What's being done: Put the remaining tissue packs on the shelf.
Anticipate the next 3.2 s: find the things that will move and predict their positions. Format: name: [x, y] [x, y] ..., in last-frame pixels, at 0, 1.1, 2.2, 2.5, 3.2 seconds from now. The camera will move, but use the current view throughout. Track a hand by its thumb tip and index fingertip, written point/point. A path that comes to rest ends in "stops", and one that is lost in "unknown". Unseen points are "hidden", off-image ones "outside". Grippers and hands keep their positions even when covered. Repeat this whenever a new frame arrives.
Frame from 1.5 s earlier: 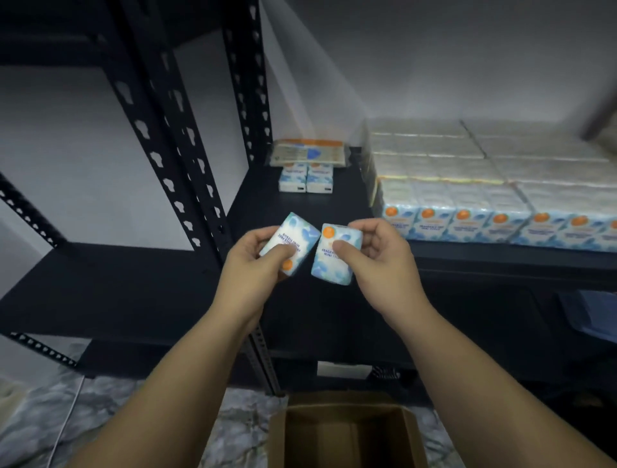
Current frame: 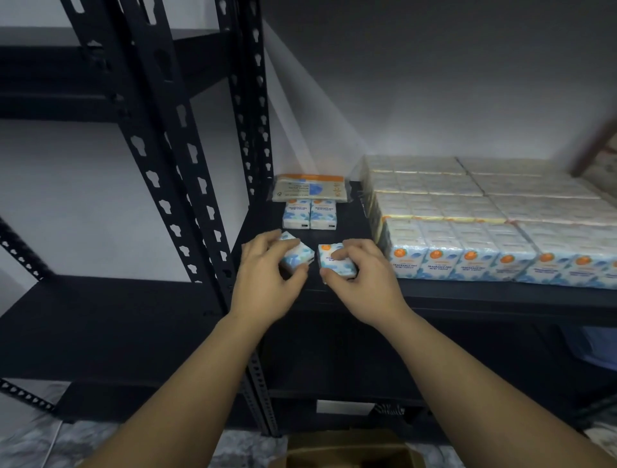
small blue and white tissue pack: [295, 252] [294, 237] [295, 236] [296, 238] [330, 267]
small blue and white tissue pack: [335, 260] [324, 238] [323, 237] [325, 239] [362, 263]
left hand: [303, 266]/[295, 243] [296, 250]/[290, 232] [295, 248]/[290, 228] [299, 251]/[287, 222] [421, 303]/[392, 252]
right hand: [324, 271]/[333, 259] [323, 251]/[328, 237] [320, 250]/[329, 239] [322, 252]/[329, 230] [532, 315]/[521, 281]

